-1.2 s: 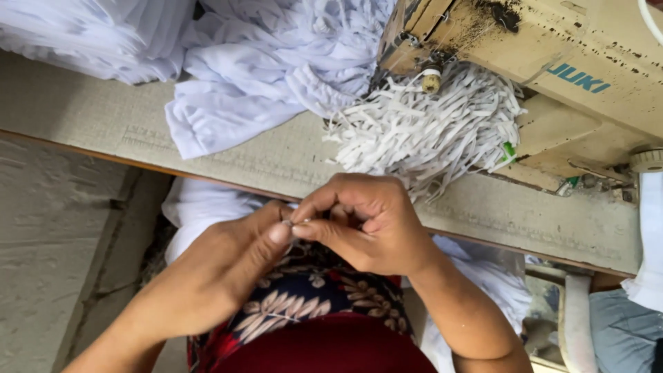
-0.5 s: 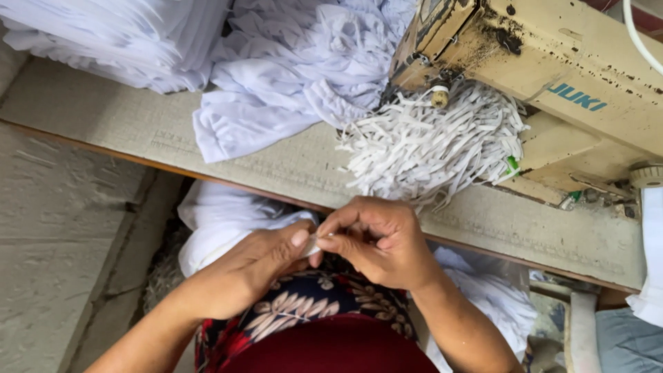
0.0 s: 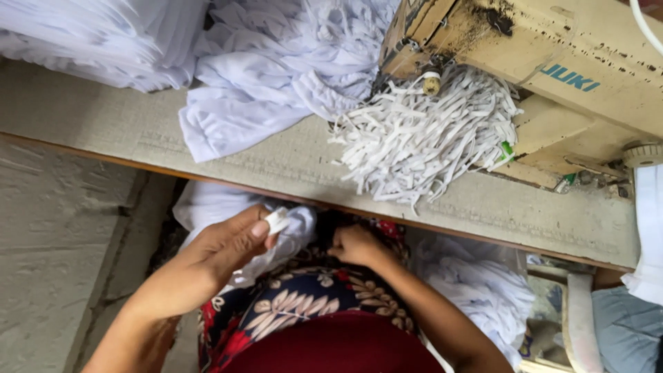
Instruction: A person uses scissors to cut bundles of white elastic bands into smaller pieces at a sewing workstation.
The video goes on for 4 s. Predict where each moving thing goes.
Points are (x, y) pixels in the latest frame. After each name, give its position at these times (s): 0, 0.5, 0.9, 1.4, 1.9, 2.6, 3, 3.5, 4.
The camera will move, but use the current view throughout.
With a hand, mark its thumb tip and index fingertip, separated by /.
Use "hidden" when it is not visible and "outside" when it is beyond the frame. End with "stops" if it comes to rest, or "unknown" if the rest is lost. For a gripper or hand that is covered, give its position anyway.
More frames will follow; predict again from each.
bundle of long white elastic bands: (276, 221) (299, 212) (336, 226) (265, 251) (240, 211) (240, 205) (420, 143) (308, 187) (303, 188)
green-handled scissors: hidden (365, 248) (395, 226) (485, 244) (399, 235) (406, 237) (608, 161) (427, 186) (413, 176)
left hand: (266, 226)/(268, 251) (293, 220)/(297, 237) (327, 237)/(321, 244) (152, 270)/(189, 261) (140, 195)/(139, 220) (115, 191)/(151, 182) (394, 148)/(383, 158) (417, 135)/(408, 142) (412, 148)/(404, 151)
right hand: (332, 253)/(336, 252) (355, 250)/(351, 238) (340, 230)/(337, 216) (428, 232)/(429, 219) (366, 228)/(366, 221) (375, 238)/(374, 231) (564, 158)/(575, 150) (438, 164)/(412, 183) (418, 152)/(411, 168)

